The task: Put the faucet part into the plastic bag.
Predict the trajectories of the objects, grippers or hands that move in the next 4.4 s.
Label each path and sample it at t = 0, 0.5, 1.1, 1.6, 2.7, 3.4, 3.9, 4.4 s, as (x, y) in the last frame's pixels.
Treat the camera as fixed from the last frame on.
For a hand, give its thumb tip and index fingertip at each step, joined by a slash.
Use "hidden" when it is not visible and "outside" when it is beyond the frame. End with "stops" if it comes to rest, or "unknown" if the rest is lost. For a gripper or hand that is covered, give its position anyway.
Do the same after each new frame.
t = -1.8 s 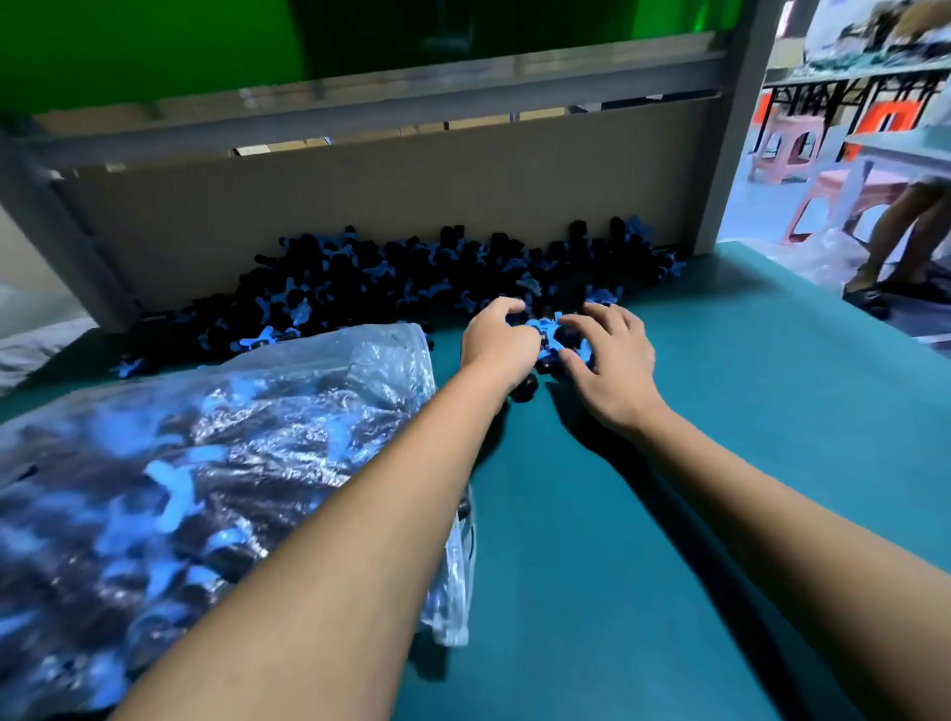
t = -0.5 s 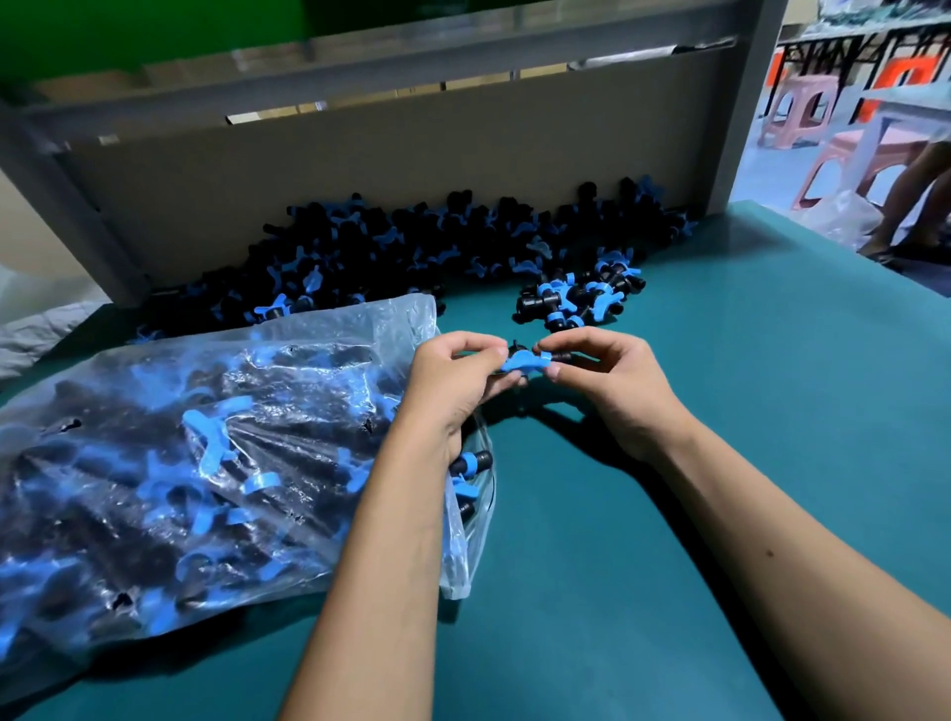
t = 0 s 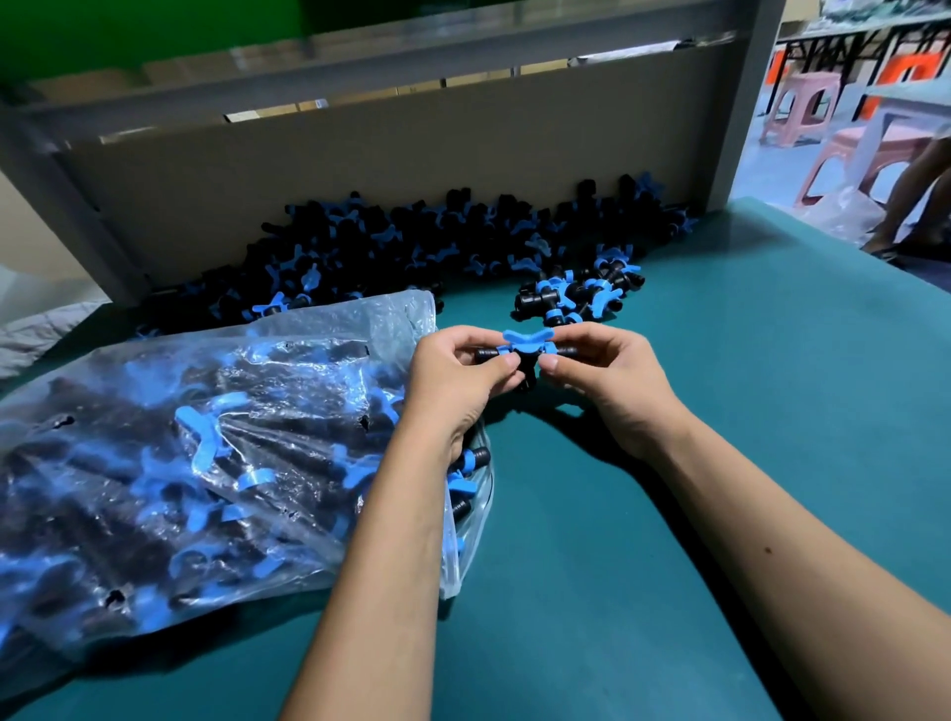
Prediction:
clear plastic bag of faucet parts: (223, 473) (223, 473) (223, 473) (219, 470) (172, 478) (210, 466) stops
black and blue faucet valve: (528, 352) (530, 355) (529, 331) (550, 320) hidden hidden hidden hidden
black and blue faucet valve: (563, 314) (563, 314) (563, 314) (563, 314) (563, 314) (554, 310) (551, 354) (521, 339)
left hand: (509, 366)/(506, 350) (520, 375)/(519, 349) (508, 317)/(506, 338) (446, 381)/(451, 318) (422, 299)/(485, 226) (489, 356)/(516, 331) (482, 354)/(498, 335) (510, 357)/(504, 355)
right hand: (541, 362)/(543, 341) (541, 359)/(544, 337) (521, 363)/(542, 340) (578, 317)/(560, 342) unknown

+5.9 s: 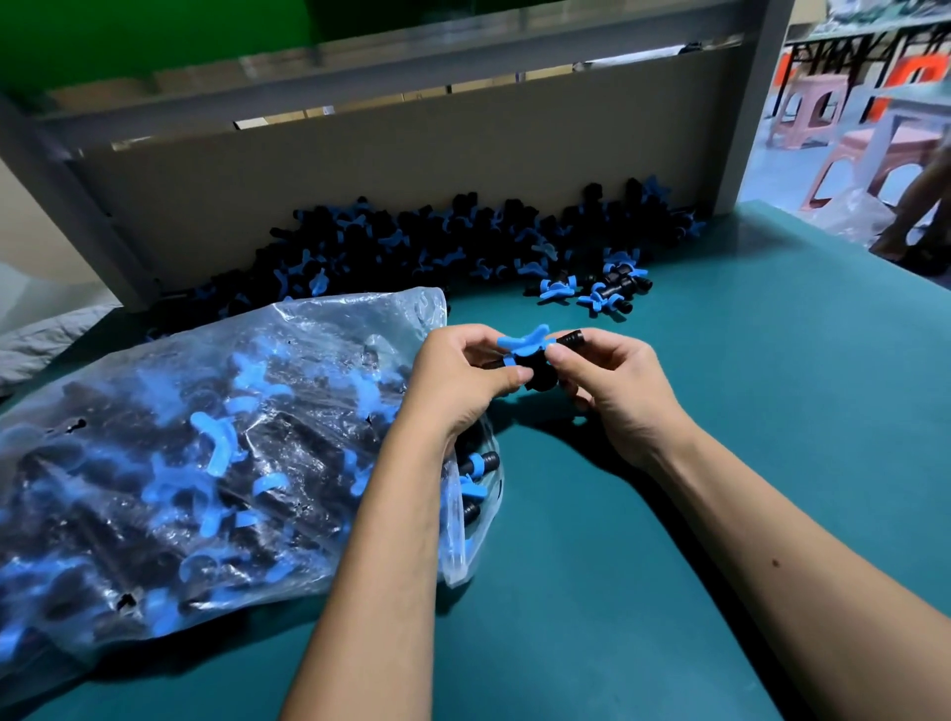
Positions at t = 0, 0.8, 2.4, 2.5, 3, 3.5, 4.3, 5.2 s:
clear plastic bag of faucet parts: (223, 468) (223, 468) (200, 482) (201, 481) (208, 479) (215, 472) stops
black and blue faucet valve: (535, 354) (540, 320) hidden hidden hidden hidden hidden hidden
black and blue faucet valve: (507, 368) (507, 368) (507, 368) (507, 368) (526, 379) (558, 371) (525, 357) (526, 354)
left hand: (526, 379)/(518, 357) (533, 329)/(500, 311) (415, 311)/(480, 251) (425, 322)/(489, 272) (445, 311)/(478, 283) (530, 354)/(542, 337) (518, 374)/(504, 350) (521, 367)/(501, 361)
right hand: (548, 346)/(542, 352) (560, 337)/(556, 345) (401, 409)/(397, 396) (406, 411)/(426, 416) (528, 396)/(516, 370) (560, 329)/(553, 371) (534, 365)/(544, 351) (547, 346)/(548, 344)

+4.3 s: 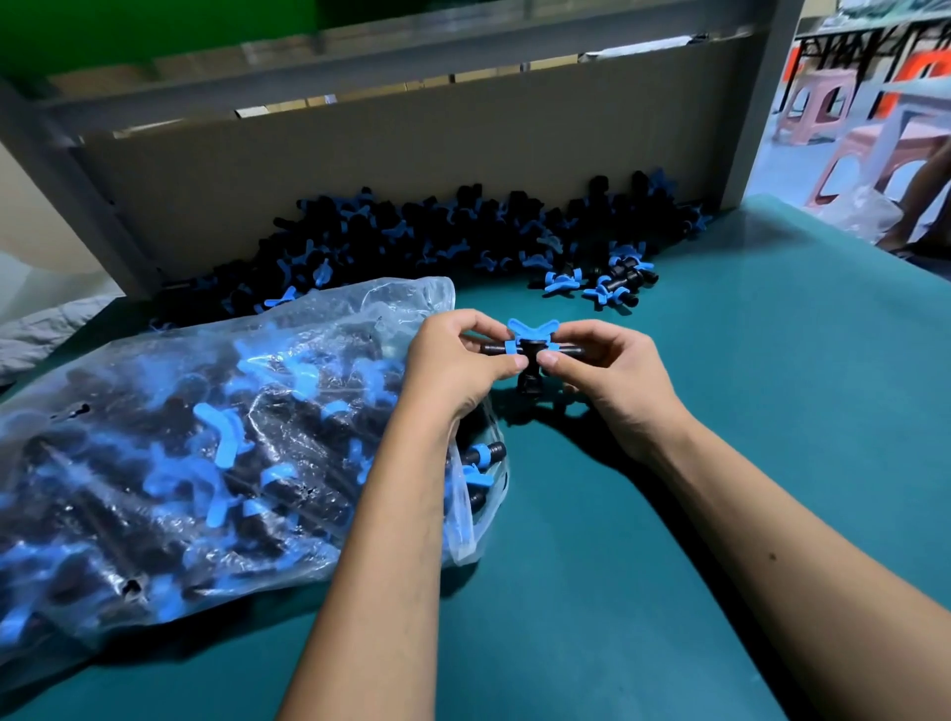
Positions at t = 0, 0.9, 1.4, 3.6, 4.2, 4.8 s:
black and blue faucet valve: (530, 348) (532, 345) (536, 320) hidden hidden hidden
black and blue faucet valve: (609, 294) (609, 294) (609, 294) (609, 294) (603, 288) (548, 330)
left hand: (523, 366)/(510, 341) (526, 359)/(506, 352) (524, 315)/(501, 335) (473, 294)/(499, 266) (491, 298)/(512, 278) (524, 336)/(513, 312)
right hand: (540, 357)/(549, 343) (553, 337)/(554, 336) (521, 363)/(547, 342) (450, 333)/(443, 339) (610, 326)/(597, 303) (588, 321)/(579, 325)

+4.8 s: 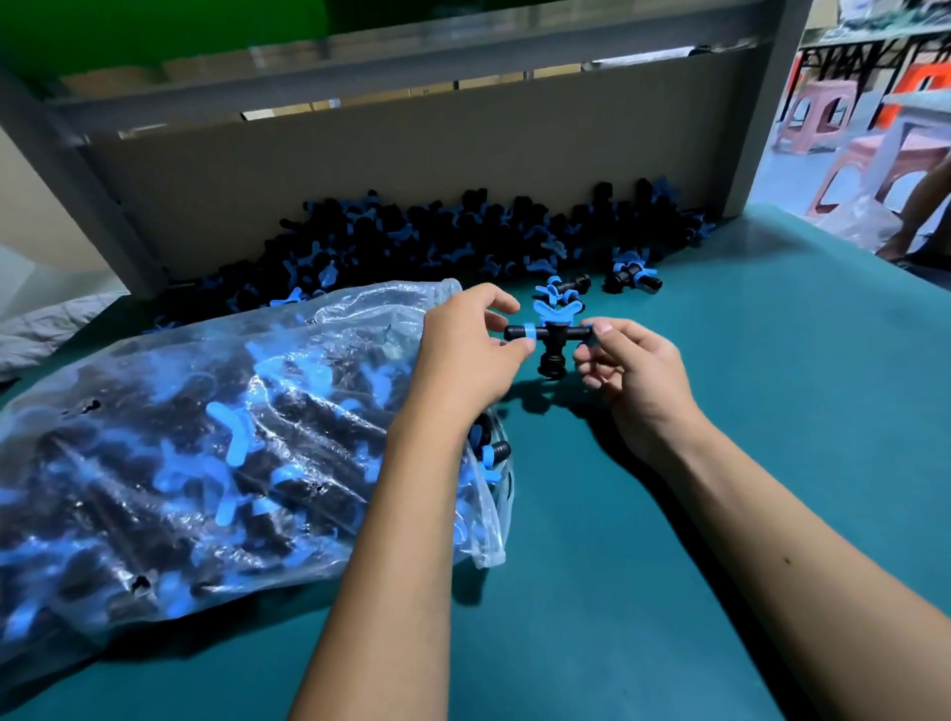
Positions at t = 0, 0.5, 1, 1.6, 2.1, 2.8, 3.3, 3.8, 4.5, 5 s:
clear plastic bag of faucet parts: (230, 461) (230, 461) (230, 461) (230, 461) (230, 461) (226, 461) (210, 463) (219, 461) (218, 462) (228, 459)
black and blue faucet valve: (554, 334) (553, 341) (548, 336) (543, 333) (556, 316) (527, 340) hidden hidden hidden hidden
black and blue faucet valve: (562, 288) (562, 288) (562, 288) (562, 288) (562, 288) (562, 288) (562, 288) (562, 288) (550, 295) (560, 327)
left hand: (530, 340)/(519, 316) (533, 360)/(524, 340) (517, 344)/(504, 331) (514, 342)/(503, 336) (529, 280)/(510, 287) (425, 319)/(475, 253) (419, 303)/(487, 226) (436, 312)/(495, 263) (463, 322)/(486, 297) (505, 331)/(522, 304)
right hand: (593, 326)/(584, 330) (570, 326)/(560, 339) (586, 318)/(575, 339) (587, 317)/(582, 338) (564, 342)/(566, 342) (534, 363)/(543, 349) unknown

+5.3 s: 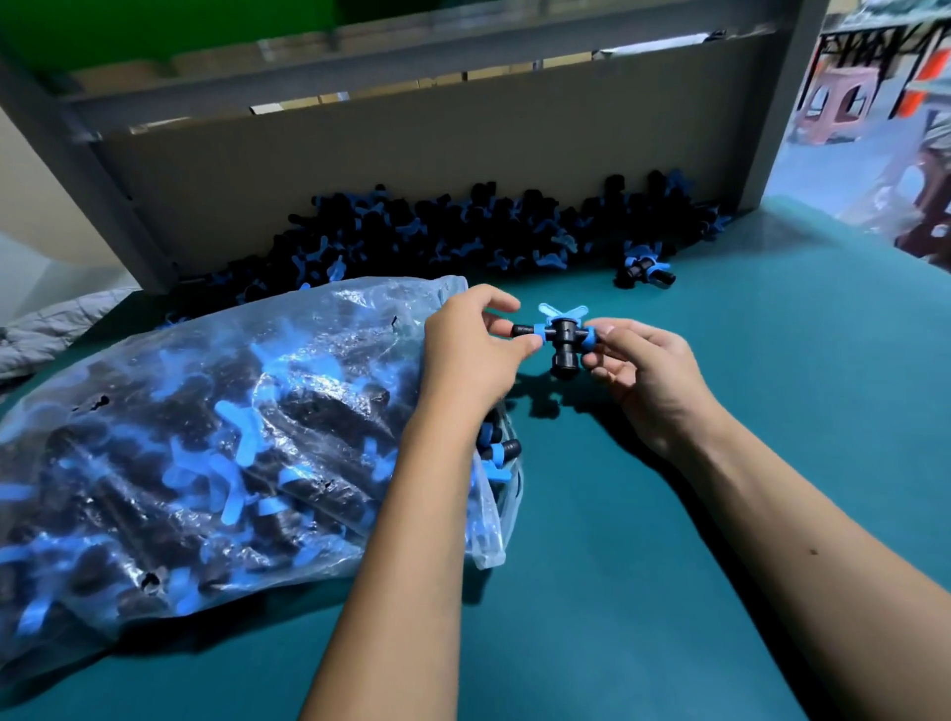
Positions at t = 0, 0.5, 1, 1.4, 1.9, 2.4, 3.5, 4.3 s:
black and blue faucet valve: (563, 334) (558, 335) (551, 343) (553, 319) (565, 308) (567, 311) hidden hidden
left hand: (535, 336)/(522, 311) (532, 336)/(523, 323) (542, 351)/(537, 332) (535, 324)/(521, 318) (558, 281)/(533, 298) (437, 336)/(465, 268) (490, 291)/(521, 256) (537, 339)/(542, 317)
right hand: (594, 332)/(583, 332) (581, 340)/(583, 329) (570, 352)/(568, 337) (594, 325)/(601, 322) (576, 335)/(575, 338) (592, 324)/(580, 326) (468, 338)/(444, 336) (635, 298)/(639, 290)

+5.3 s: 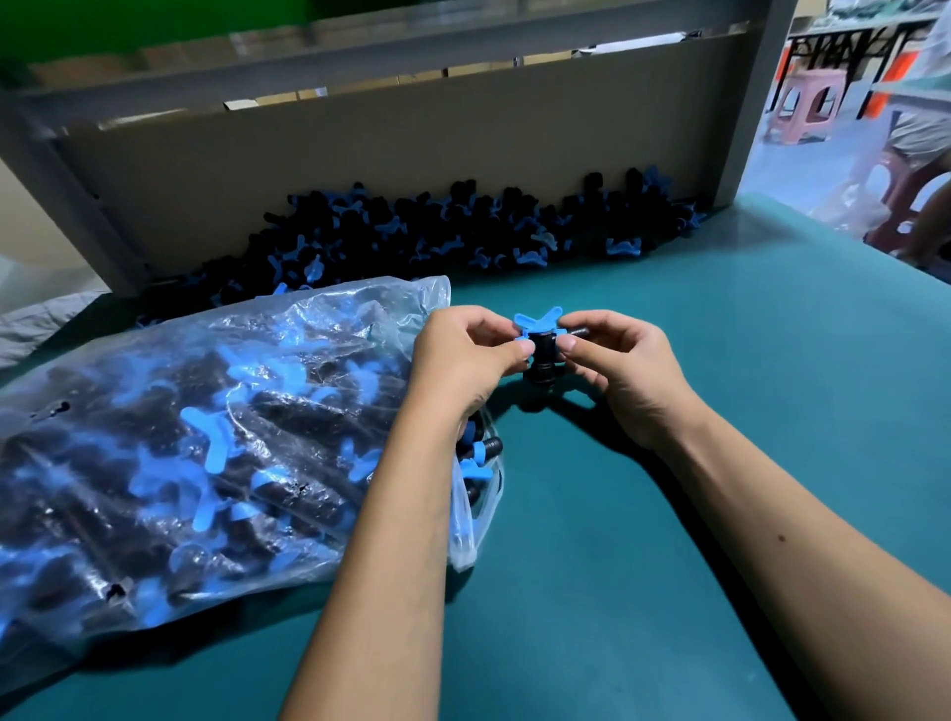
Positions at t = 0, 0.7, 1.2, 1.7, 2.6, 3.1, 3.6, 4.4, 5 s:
black and blue faucet valve: (542, 340) (534, 347) (530, 317) (547, 305) (472, 356) hidden hidden hidden hidden
black and blue faucet valve: hidden hidden hidden hidden hidden hidden (416, 288) (440, 299) (536, 343)
left hand: (526, 354)/(517, 341) (526, 362)/(521, 340) (514, 335)/(496, 337) (513, 292)/(485, 295) (381, 303)/(418, 191) (423, 326)/(483, 268) (454, 352)/(476, 334) (452, 344)/(474, 323) (513, 354)/(514, 333)
right hand: (559, 342)/(560, 328) (549, 351)/(553, 339) (550, 333)/(575, 311) (572, 321)/(558, 321) (489, 386)/(489, 356) (414, 393)/(419, 392) (491, 325)/(485, 312) (459, 326)/(450, 311) (555, 351)/(541, 338)

